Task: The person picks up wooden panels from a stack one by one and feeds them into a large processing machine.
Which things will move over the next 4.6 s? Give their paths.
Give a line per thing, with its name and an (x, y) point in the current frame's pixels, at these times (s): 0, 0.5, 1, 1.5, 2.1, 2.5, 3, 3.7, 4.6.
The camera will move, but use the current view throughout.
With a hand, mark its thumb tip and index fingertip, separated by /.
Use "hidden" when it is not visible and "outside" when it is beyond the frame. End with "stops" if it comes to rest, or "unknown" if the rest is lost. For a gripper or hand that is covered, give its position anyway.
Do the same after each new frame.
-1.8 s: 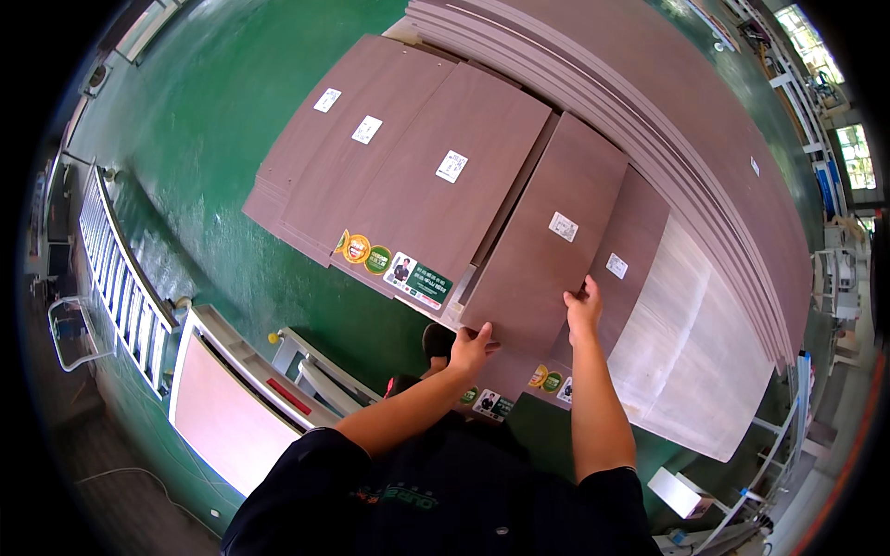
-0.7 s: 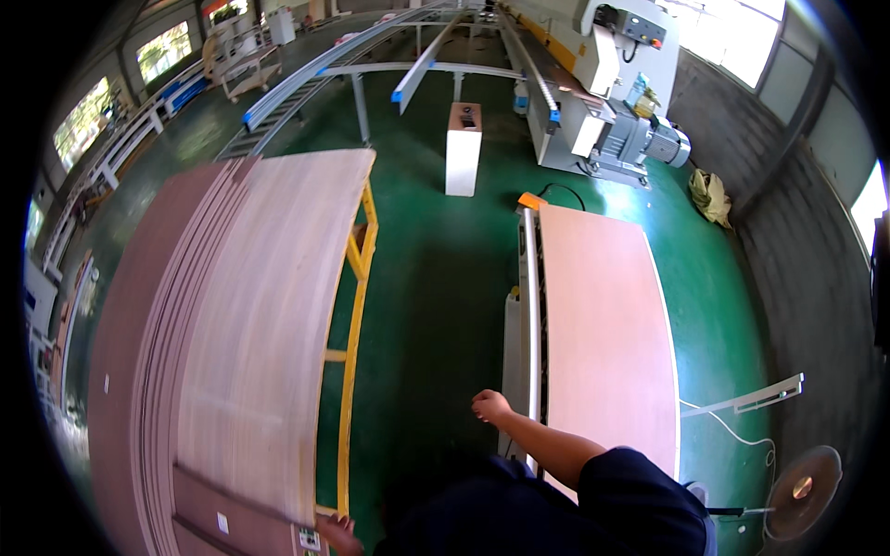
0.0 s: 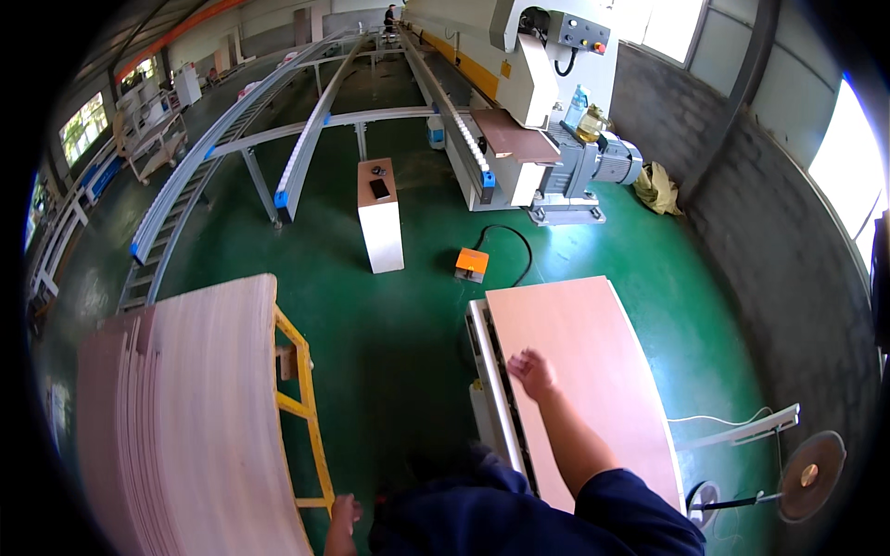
brown panel with notched corner: (513, 136) (513, 136) (515, 135) (510, 149) (378, 211) (308, 315) (279, 338) (313, 258) (306, 270)
left hand: (351, 495)/(354, 498) (345, 455)/(347, 459) (352, 363)/(350, 366) (378, 292)/(381, 300) (329, 262)/(346, 250) (274, 307)/(275, 300) (243, 330)/(243, 311) (287, 322)/(297, 307) (277, 329)/(283, 316)
right hand: (531, 349)/(524, 353) (528, 188)/(524, 200) (530, 173)/(528, 172) (541, 212)/(536, 209) (459, 262)/(446, 247) (388, 264)/(374, 245) (376, 259)/(361, 277) (409, 249)/(393, 246) (394, 298)/(385, 294)

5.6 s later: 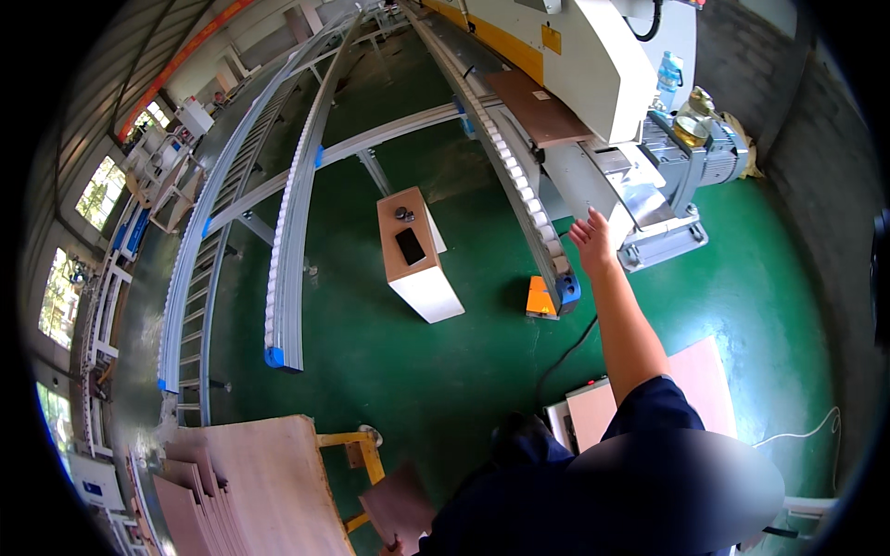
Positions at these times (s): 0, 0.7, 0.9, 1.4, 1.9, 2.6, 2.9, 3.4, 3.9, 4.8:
brown panel with notched corner: (398, 506) (390, 512) (384, 499) (347, 481) (321, 493) outside outside outside outside hidden
brown panel with notched corner: (537, 107) (573, 145) (600, 168) (611, 277) (415, 416) outside outside outside hidden hidden
left hand: (392, 524)/(390, 527) (384, 503)/(383, 508) (380, 492)/(380, 497) (332, 500)/(336, 498) (295, 516)/(303, 498) outside outside outside unknown
right hand: (591, 211)/(586, 218) (598, 197)/(599, 196) (622, 230)/(620, 221) (688, 343)/(677, 329) (613, 451)/(590, 420) (415, 540)/(397, 523) outside outside outside outside

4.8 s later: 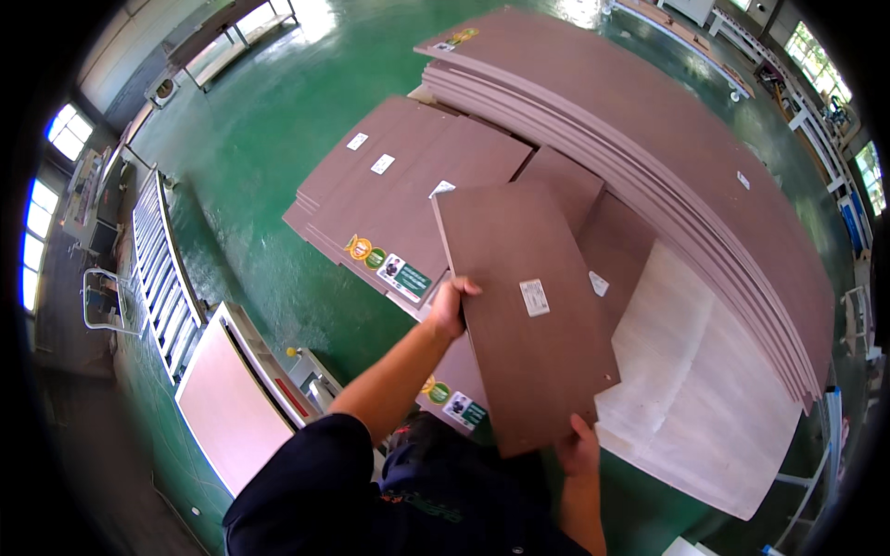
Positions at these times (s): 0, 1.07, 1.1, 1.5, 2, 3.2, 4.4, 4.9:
brown panel with notched corner: (526, 309) (422, 203) (422, 203) (378, 176) (364, 163) (368, 154) stops
left hand: (476, 286)/(495, 282) (415, 193)/(403, 187) (415, 193)/(404, 188) (360, 162)/(353, 161) (356, 159)/(337, 146) (417, 309)/(425, 284) (631, 525)/(630, 522) (620, 505)/(616, 502)
right hand: (575, 416)/(579, 392) (449, 287)/(479, 292) (446, 277)/(477, 280) (378, 230)/(401, 212) (431, 256)/(475, 260) (449, 443)/(467, 449) outside outside

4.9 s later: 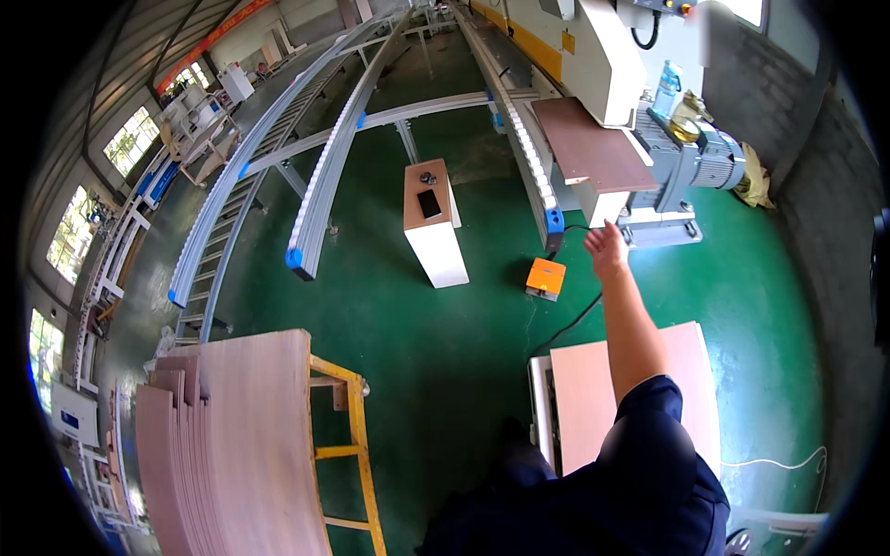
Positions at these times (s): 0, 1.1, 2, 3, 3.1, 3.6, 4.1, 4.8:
brown panel with notched corner: (590, 145) (614, 197) (310, 488) outside outside hidden hidden hidden
left hand: (410, 547)/(411, 549) (409, 495)/(405, 494) (342, 476)/(346, 456) outside outside unknown
right hand: (607, 221)/(601, 226) (666, 283)/(662, 283) (470, 455)/(441, 424) outside outside unknown

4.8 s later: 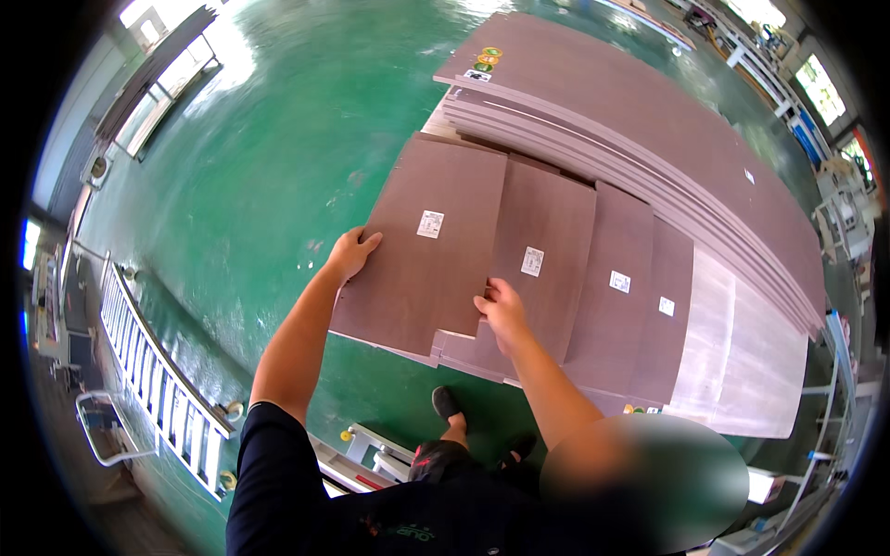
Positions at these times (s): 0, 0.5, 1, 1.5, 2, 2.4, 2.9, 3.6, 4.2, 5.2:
brown panel with notched corner: (424, 243) (438, 230) (488, 238) stops
small brown rectangular panel: hidden hidden hidden outside outside outside outside outside outside (772, 443)
left hand: (382, 239)/(375, 239) (383, 245)/(367, 213) (459, 300)/(462, 285) (623, 460)/(627, 454) (672, 463)/(670, 459) (696, 472)/(695, 468) (714, 456)/(711, 454) (723, 474)/(719, 475) (745, 494)/(740, 492) (750, 447)/(747, 440)
right hand: (477, 298)/(481, 283) (525, 401)/(529, 388) (589, 472)/(592, 465) (637, 533)/(636, 530) (656, 548)/(654, 546) outside outside outside outside (761, 462)/(758, 454)

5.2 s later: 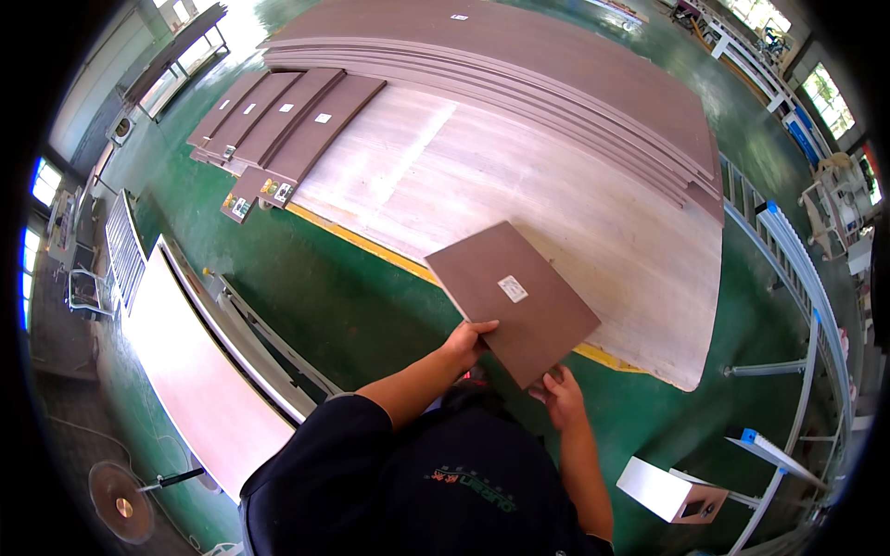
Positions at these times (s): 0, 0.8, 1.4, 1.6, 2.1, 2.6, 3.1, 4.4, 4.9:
small brown rectangular panel: (512, 302) (435, 239) (422, 172) (431, 137) hidden hidden hidden (406, 132) (406, 132)
brown panel with drilled holes: hidden hidden hidden hidden outside outside outside (393, 315) (259, 237)
left hand: (497, 323)/(502, 316) (420, 277)/(418, 288) (440, 213)/(403, 191) (441, 159)/(426, 151) (511, 462)/(514, 459) (469, 354)/(468, 350) (568, 473)/(566, 467) (373, 351)/(371, 325) (248, 268)/(255, 251)
right hand: (550, 379)/(550, 364) (566, 495)/(564, 492) (550, 541)/(547, 534) (534, 553)/(535, 548) (544, 547)/(544, 543) outside outside (531, 408)/(521, 370) (345, 317)/(349, 290)

